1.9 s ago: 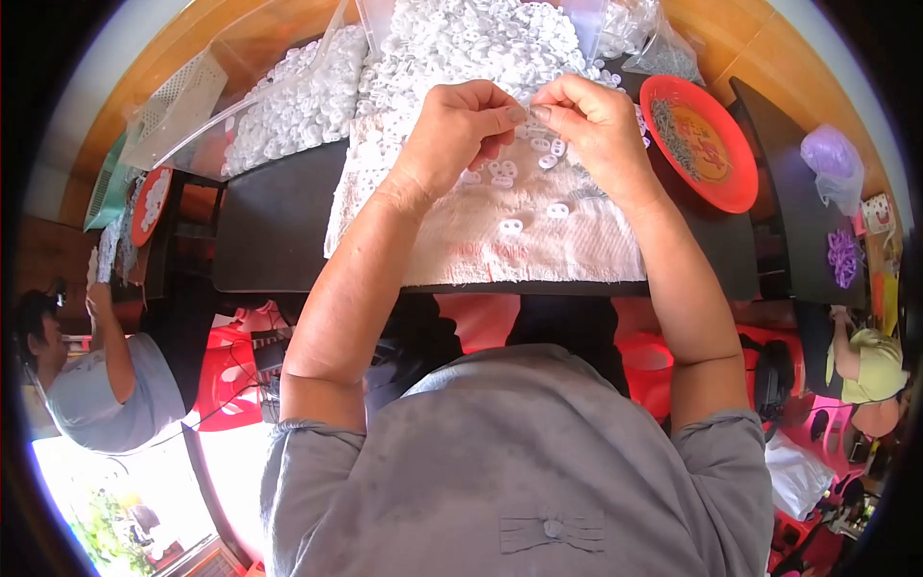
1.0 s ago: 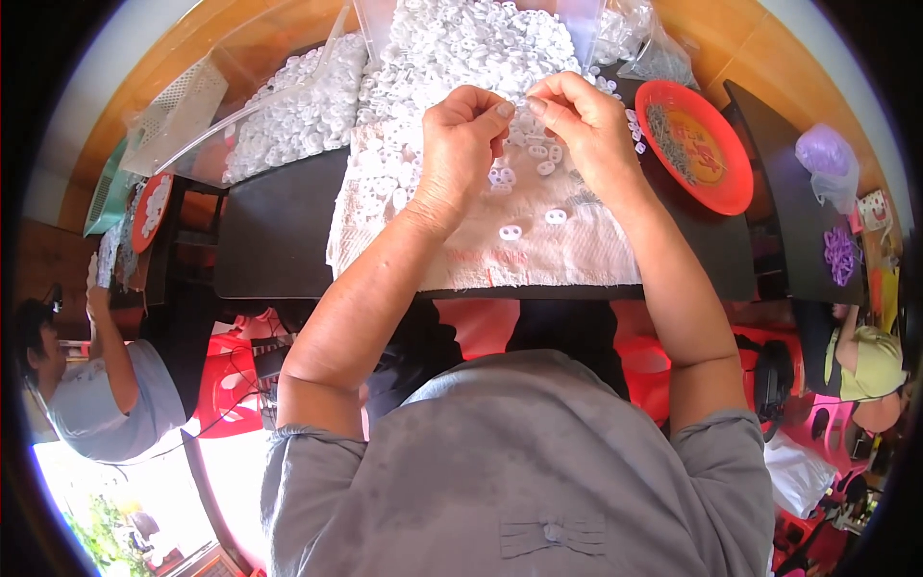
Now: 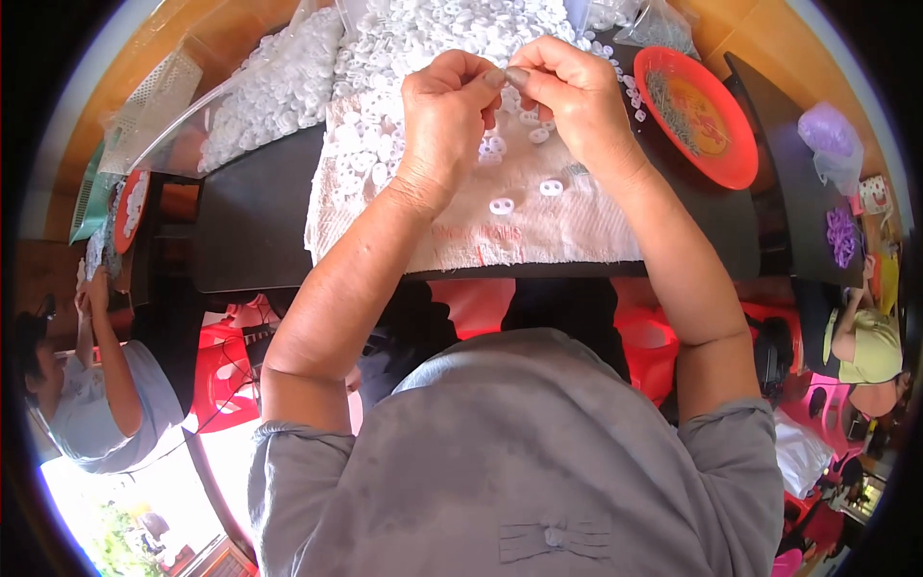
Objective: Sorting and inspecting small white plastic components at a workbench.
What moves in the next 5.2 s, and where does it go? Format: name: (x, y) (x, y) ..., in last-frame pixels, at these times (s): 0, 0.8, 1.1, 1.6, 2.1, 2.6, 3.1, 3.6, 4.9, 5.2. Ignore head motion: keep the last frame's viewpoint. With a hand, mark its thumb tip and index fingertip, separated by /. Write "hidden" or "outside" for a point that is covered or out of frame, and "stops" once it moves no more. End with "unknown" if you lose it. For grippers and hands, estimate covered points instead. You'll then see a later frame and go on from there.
white oval two-hole plastic piece: (502, 206) (502, 206) (502, 206) (503, 205) (521, 109) (531, 50) (510, 58) (505, 68) (519, 53) (512, 59)
small metal spring clip: (506, 74) (511, 71) (496, 53) (491, 48) (487, 55) (502, 54) (506, 61) (506, 74) (508, 62) (512, 65)
left hand: (499, 75)/(502, 84) (508, 70)/(508, 78) (484, 60)/(488, 69) (480, 54)/(485, 62) (483, 57)/(483, 65) (490, 54)/(496, 65) (494, 61)/(499, 70) (501, 72)/(504, 82) (497, 64)/(502, 75) (504, 63)/(505, 75)
right hand: (514, 71)/(510, 78) (521, 70)/(523, 67) (529, 50)/(536, 56) (525, 182)/(524, 178) (520, 102)/(527, 96) (538, 44)/(526, 50) (526, 56)/(518, 55) (516, 64)/(519, 63) (534, 55)/(513, 39) (525, 63)/(502, 49)

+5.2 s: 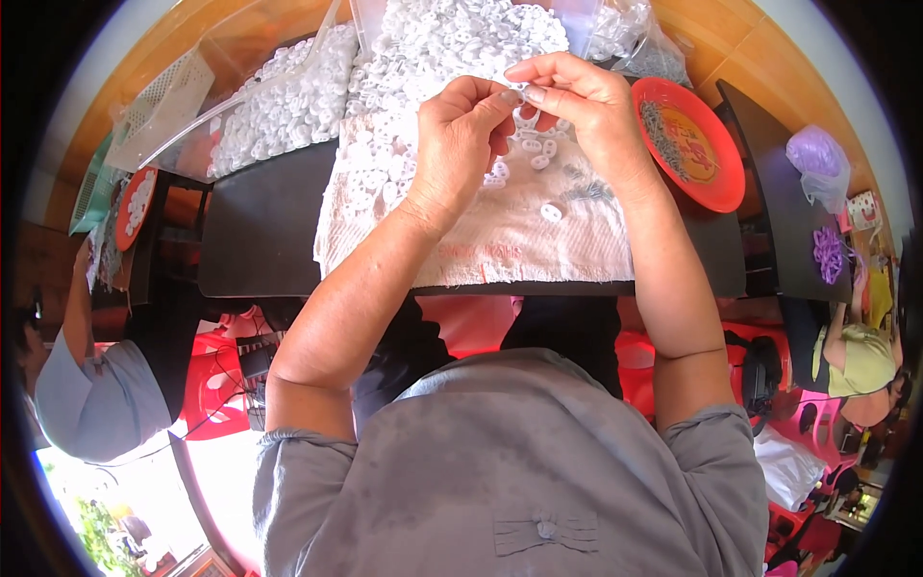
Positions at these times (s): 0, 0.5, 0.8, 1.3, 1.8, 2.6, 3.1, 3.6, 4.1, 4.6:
white oval two-hole plastic piece: (521, 89) (527, 83) (518, 86) (545, 73) (521, 89) (525, 83) (521, 79) (524, 82) (520, 82) (517, 86)
right hand: (531, 93)/(512, 79) (548, 77)/(529, 77) (534, 83)/(523, 86) (549, 72)/(540, 74) (536, 82)/(530, 85) (536, 79)/(524, 69) (536, 77)/(523, 67) (538, 80)/(525, 71) (540, 82)/(525, 69) (536, 81)/(520, 84)

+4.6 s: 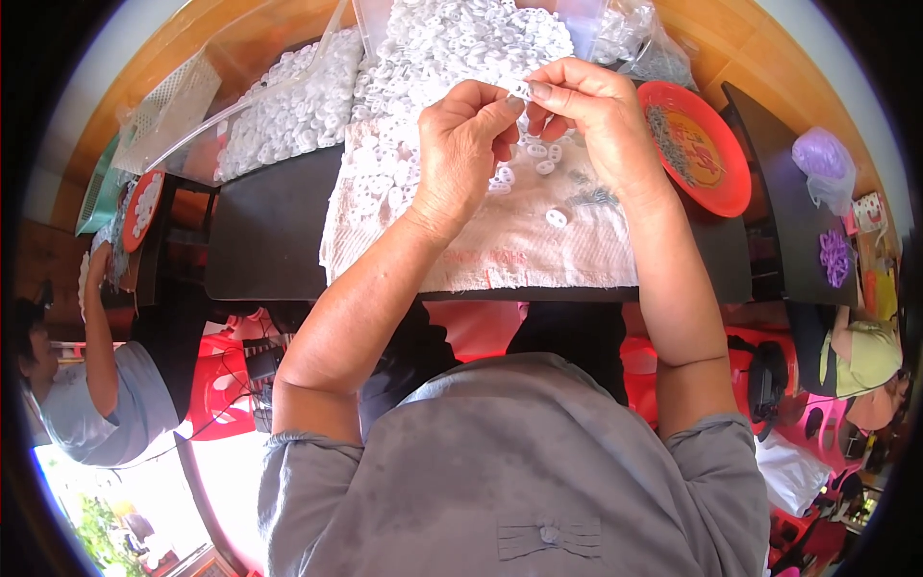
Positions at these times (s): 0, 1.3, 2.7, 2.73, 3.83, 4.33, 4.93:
white oval two-hole plastic piece: (521, 91) (525, 110) (521, 83) (524, 82) (528, 82) (530, 82) (522, 89)
left hand: (517, 98)/(515, 110) (542, 130)/(528, 99) (519, 95)/(511, 89) (515, 94)/(509, 91) (492, 98)/(500, 103) (499, 97)/(503, 102) (508, 95)/(511, 103)
right hand: (540, 86)/(523, 89) (541, 95)/(535, 125) (539, 84)/(534, 101) (539, 83)/(535, 100) (539, 78)/(530, 90) (537, 79)/(531, 93) (532, 87)/(529, 100)

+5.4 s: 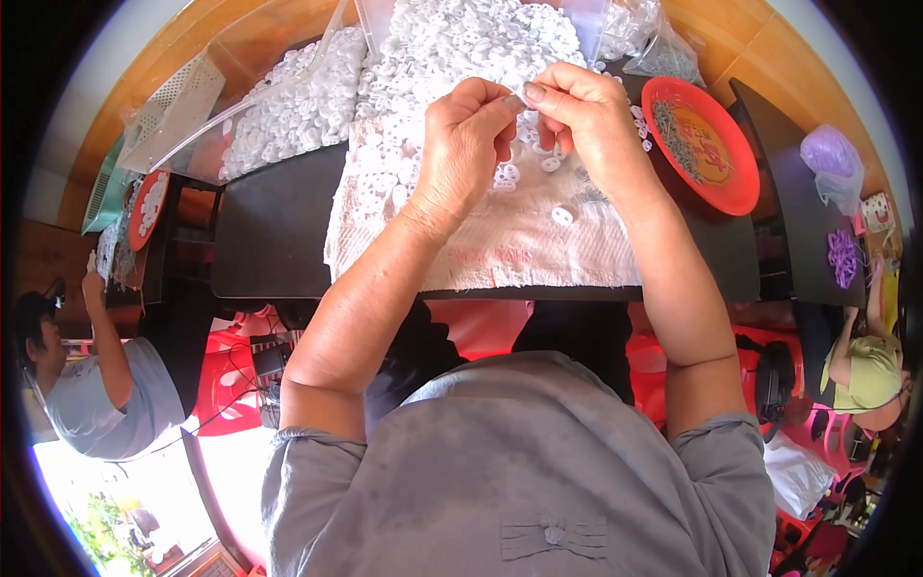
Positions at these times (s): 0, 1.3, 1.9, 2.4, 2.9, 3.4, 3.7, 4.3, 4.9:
white oval two-hole plastic piece: (522, 95) (471, 203) (500, 147) (525, 102) (535, 93) (486, 154) (494, 143) (511, 121) (527, 101)
left hand: (516, 100)/(519, 113) (422, 63)/(439, 77) (439, 66)/(449, 79) (478, 76)/(484, 89) (523, 88)/(521, 105) (429, 54)/(442, 70) (435, 56)/(450, 77) (448, 62)/(464, 83) (530, 118)/(530, 89)
right hand: (528, 90)/(527, 108) (476, 196)/(485, 188) (482, 199)/(491, 192) (532, 98)/(532, 113) (544, 84)/(540, 98) (497, 143)/(505, 145) (482, 208)/(489, 203) (486, 207)/(489, 202) (537, 95)/(547, 121)

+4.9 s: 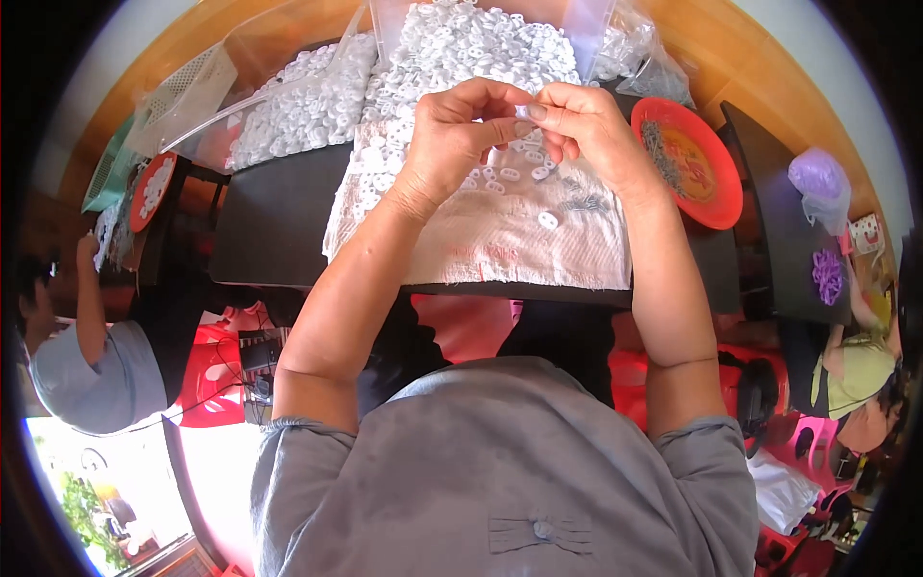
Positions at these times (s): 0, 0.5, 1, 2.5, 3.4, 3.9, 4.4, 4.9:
white oval two-hole plastic piece: (522, 113) (526, 121) (510, 106) (483, 96) hidden hidden hidden hidden
white oval two-hole plastic piece: hidden hidden hidden hidden (509, 104) (539, 79) stops
left hand: (524, 129)/(525, 102) (536, 138)/(525, 116) (520, 113)/(504, 93) (490, 109)/(480, 88) (485, 132)/(490, 118) (487, 162)/(490, 159) (522, 164)/(519, 159) (521, 169)/(527, 164)
right hand: (531, 108)/(540, 132) (536, 109)/(534, 131) (535, 97)/(525, 116) (509, 133)/(495, 105) (523, 104)/(519, 99) (545, 83)/(540, 84) (549, 79)/(547, 76) (550, 79)/(547, 75)

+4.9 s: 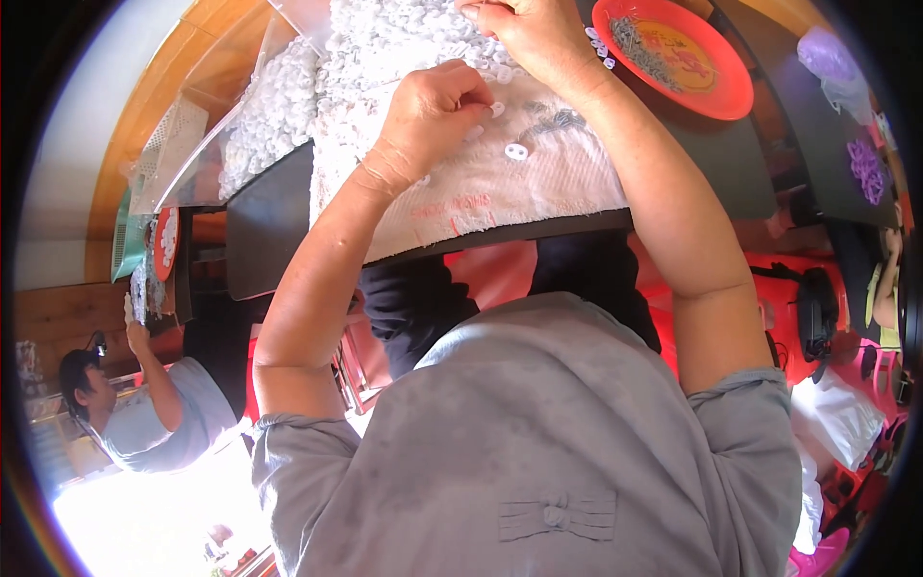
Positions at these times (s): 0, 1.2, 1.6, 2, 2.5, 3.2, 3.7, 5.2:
white oval two-hole plastic piece: (461, 7) (463, 11) (458, 15) (462, 15) (466, 11) (470, 32) (458, 56) (447, 21)
left hand: (480, 108)/(485, 101) (503, 122)/(500, 115) (501, 120)/(499, 114) (499, 123)/(497, 116) (506, 120)/(495, 115) (460, 78)/(455, 73) (450, 69)/(444, 65) (433, 72)/(440, 80)
right hand: (470, 9)/(467, 6) (472, 11)/(465, 6) (469, 14)/(463, 10) (469, 15)/(466, 13) (475, 10)/(470, 7) (474, 28)/(481, 35) (467, 54)/(476, 60) (449, 20)/(452, 21)

